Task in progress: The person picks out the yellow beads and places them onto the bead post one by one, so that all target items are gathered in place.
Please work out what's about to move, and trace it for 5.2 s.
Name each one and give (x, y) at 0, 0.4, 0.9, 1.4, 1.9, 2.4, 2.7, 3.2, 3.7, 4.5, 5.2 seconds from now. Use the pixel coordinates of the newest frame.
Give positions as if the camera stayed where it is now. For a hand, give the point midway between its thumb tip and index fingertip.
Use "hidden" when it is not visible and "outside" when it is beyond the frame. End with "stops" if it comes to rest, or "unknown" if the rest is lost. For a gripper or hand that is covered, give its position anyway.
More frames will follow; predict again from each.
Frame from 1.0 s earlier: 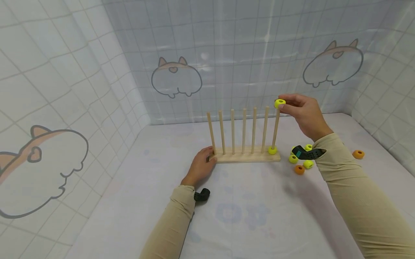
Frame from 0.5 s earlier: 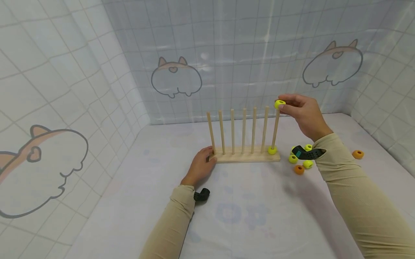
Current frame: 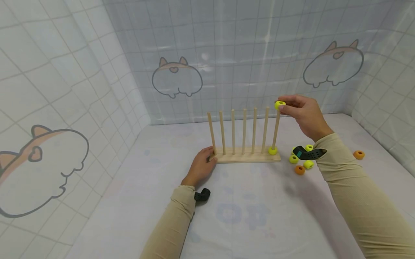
yellow bead: (279, 105) (279, 106) (278, 117) (273, 147) stops
right hand: (274, 103) (273, 104) (275, 103) (282, 108) (292, 123) (297, 132) (302, 137) (307, 145) (311, 151) (306, 159) (304, 161)

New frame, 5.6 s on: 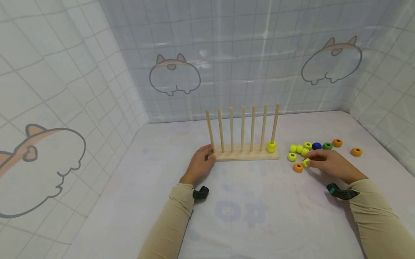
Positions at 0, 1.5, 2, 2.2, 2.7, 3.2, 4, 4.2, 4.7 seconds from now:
yellow bead: (306, 163) (306, 154) (304, 152) (304, 152) (304, 151) (303, 148) (291, 133) (289, 130) (286, 122)
right hand: (301, 161) (302, 152) (299, 150) (299, 150) (299, 150) (297, 146) (286, 131) (284, 128) (281, 120)

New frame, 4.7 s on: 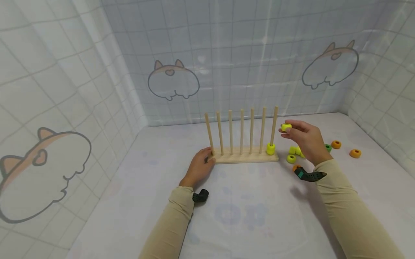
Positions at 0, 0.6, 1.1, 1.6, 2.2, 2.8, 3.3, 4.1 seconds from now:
yellow bead: (286, 127) (285, 123) (285, 121) (285, 119) (283, 109) (283, 104) stops
right hand: (280, 125) (280, 121) (280, 119) (279, 116) (279, 107) (277, 102) stops

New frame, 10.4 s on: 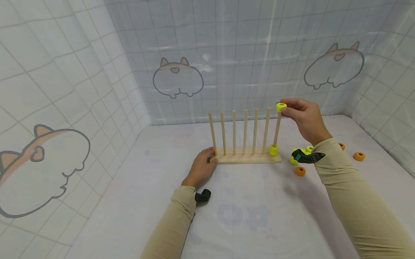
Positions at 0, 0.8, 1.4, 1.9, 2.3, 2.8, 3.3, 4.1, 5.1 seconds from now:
yellow bead: (281, 107) (275, 144) stops
right hand: (276, 104) (279, 105) (288, 123) (296, 132) (303, 138) (307, 145) (310, 149) (307, 154) (305, 157)

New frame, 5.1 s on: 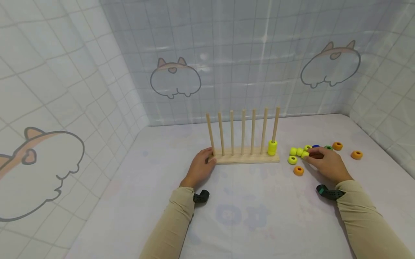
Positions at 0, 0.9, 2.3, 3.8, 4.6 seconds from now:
right hand: (303, 156) (303, 155) (304, 150) (306, 148) (304, 145)

